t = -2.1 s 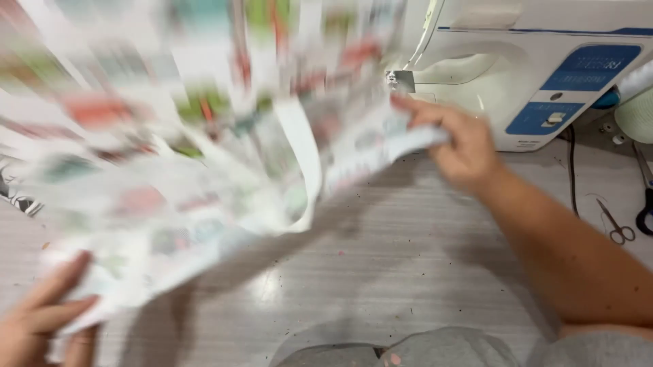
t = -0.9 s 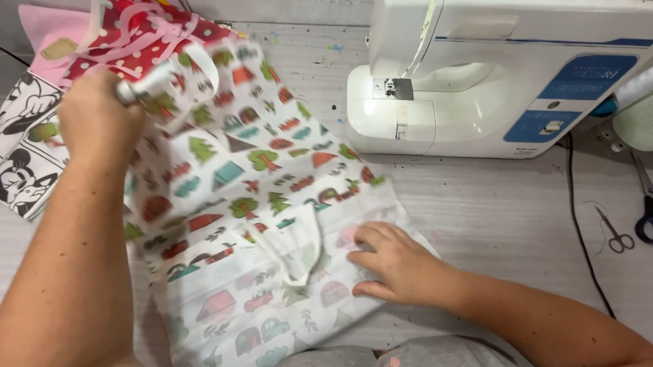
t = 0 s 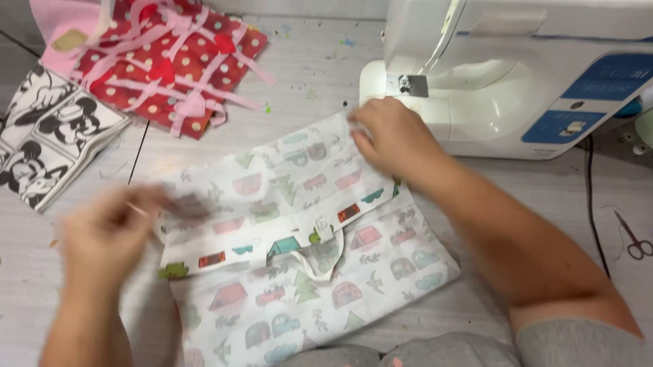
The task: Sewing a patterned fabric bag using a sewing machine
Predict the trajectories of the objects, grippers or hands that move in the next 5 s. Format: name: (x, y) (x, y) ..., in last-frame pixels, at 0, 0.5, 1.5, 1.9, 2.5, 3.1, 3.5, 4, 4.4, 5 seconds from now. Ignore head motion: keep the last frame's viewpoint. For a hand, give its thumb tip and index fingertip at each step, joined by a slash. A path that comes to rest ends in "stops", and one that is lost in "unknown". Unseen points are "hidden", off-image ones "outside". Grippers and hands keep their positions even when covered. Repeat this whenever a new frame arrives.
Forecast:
white camping-print fabric bag with handles: (296, 247) (285, 238) (249, 205) (248, 210) (250, 220) (249, 222) (249, 222) (263, 213) (261, 214) (250, 219)
left hand: (187, 217)/(187, 195) (141, 185)/(131, 194) (180, 276)/(136, 261) (153, 289)/(134, 279) (170, 325)/(166, 317) (167, 321)/(155, 310) (139, 218)/(131, 215) (274, 180)/(263, 154) (269, 181)/(259, 153) (203, 187)/(203, 185)
right hand: (358, 134)/(353, 131) (340, 98)/(307, 92) (361, 193)/(373, 169) (375, 192)/(376, 162) (395, 210)/(380, 166) (385, 201)/(377, 176) (312, 211)/(314, 208) (310, 272)/(309, 220) (314, 272)/(311, 225) (262, 174)/(256, 147)

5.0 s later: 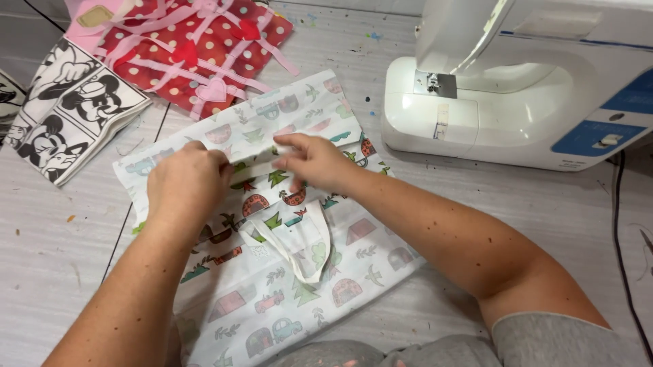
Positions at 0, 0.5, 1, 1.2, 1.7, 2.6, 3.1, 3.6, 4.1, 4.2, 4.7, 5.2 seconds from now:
left hand: (222, 173)/(222, 171) (235, 180)/(231, 171) (224, 195)/(224, 174) (210, 190)/(216, 175) (208, 202)/(211, 188) (228, 201)/(212, 186) (229, 202)/(211, 178) (228, 202)/(211, 179) (228, 202)/(215, 179) (228, 202)/(219, 179) (257, 178)/(225, 177) (266, 181)/(274, 171)
right hand: (282, 165)/(278, 137) (286, 143)/(276, 125) (311, 149)/(304, 141) (325, 136)/(309, 118) (323, 137)/(318, 127) (317, 175)/(325, 147) (318, 176)/(325, 147) (319, 176)/(332, 147) (318, 176)/(336, 145) stops

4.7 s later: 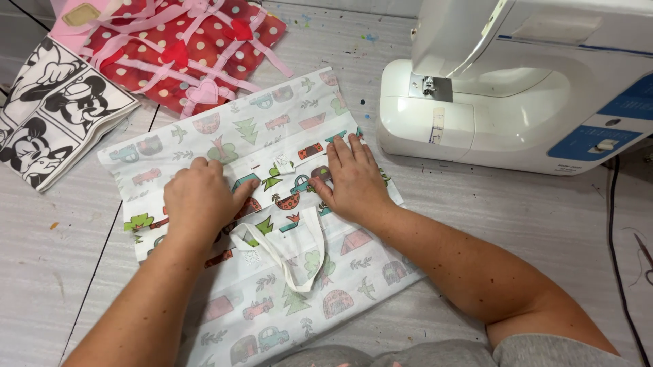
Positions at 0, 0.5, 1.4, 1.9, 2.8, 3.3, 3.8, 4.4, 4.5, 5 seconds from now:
left hand: (249, 184)/(216, 183) (259, 186)/(267, 176) (267, 186)/(264, 176) (267, 184)/(264, 175) (269, 185)/(266, 174) (268, 182)/(266, 170) (264, 185)/(263, 174) (266, 185)/(262, 177) (265, 186)/(259, 179) (265, 185)/(264, 175)
right hand: (312, 180)/(330, 148) (313, 181)/(332, 148) (336, 186)/(349, 154) outside (589, 178)/(600, 173) (587, 182)/(584, 172) (572, 193)/(548, 202) (268, 159)/(273, 156) (270, 158)/(273, 156) (279, 162)/(282, 163)

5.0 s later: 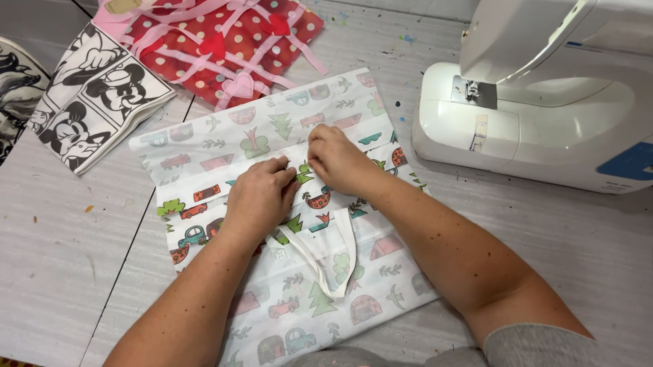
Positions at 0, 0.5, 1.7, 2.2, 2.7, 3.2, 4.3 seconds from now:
left hand: (295, 184)/(294, 174) (293, 177)/(291, 169) (246, 194)/(251, 170) (225, 283)/(206, 275) (217, 289)/(205, 285) (217, 293)/(203, 275) (345, 327)/(307, 265)
right hand: (310, 162)/(313, 164) (306, 165)/(311, 168) (390, 181)/(371, 170) (407, 210)/(408, 192) (413, 192)/(417, 193) (407, 204)/(409, 194) (374, 299)/(373, 251)

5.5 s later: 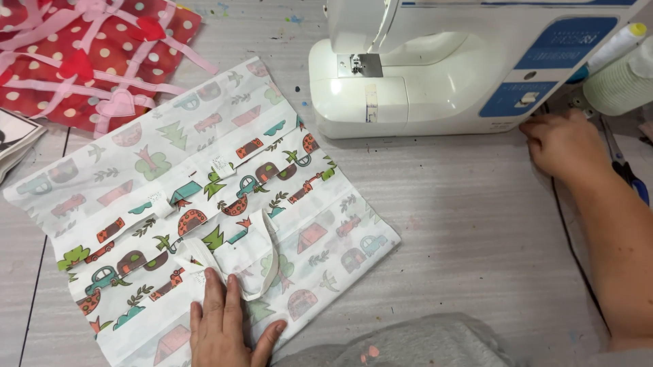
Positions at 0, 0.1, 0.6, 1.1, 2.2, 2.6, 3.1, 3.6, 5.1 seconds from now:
white camping-print fabric bag with handles: (204, 224) (205, 227) (205, 233) (205, 233) (211, 239) (211, 238) (213, 236) (225, 223) (230, 220)
left hand: (283, 326)/(232, 278) (281, 323)/(231, 276) (283, 325)/(230, 278) (282, 325)/(230, 278) (298, 310)/(248, 263) (293, 299)/(245, 255) (246, 262)/(241, 258) (262, 259)/(248, 240) (291, 104)/(275, 78)
right hand: (531, 142)/(524, 132) (541, 140)/(529, 131) (539, 136)/(531, 131) (532, 134)/(525, 128) (259, 239)/(251, 242) (263, 235)/(255, 237) (264, 240)/(256, 232) (263, 240)/(256, 219) (336, 183)/(342, 154)

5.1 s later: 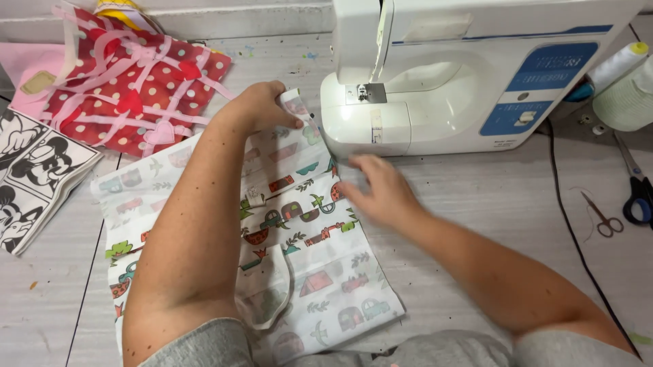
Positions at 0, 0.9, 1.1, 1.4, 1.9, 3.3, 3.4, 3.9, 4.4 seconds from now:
white camping-print fabric bag with handles: (245, 232) (241, 229) (237, 236) (229, 244) (229, 246) (248, 236) (249, 234) stops
left hand: (299, 131)/(287, 109) (269, 92)/(267, 76) (217, 137)/(206, 129) (213, 201)/(174, 177) (292, 126)/(281, 103) (348, 115)/(347, 113) (355, 120)/(353, 119) (369, 130)/(359, 105) (371, 131)/(360, 106)
right hand: (339, 199)/(345, 173) (324, 163)/(327, 167) (321, 158)/(324, 166) (320, 174)/(323, 177) (318, 178)/(322, 182) (353, 187)/(361, 196) (353, 186)/(362, 195) (397, 99)/(402, 107) (383, 65)/(391, 66)

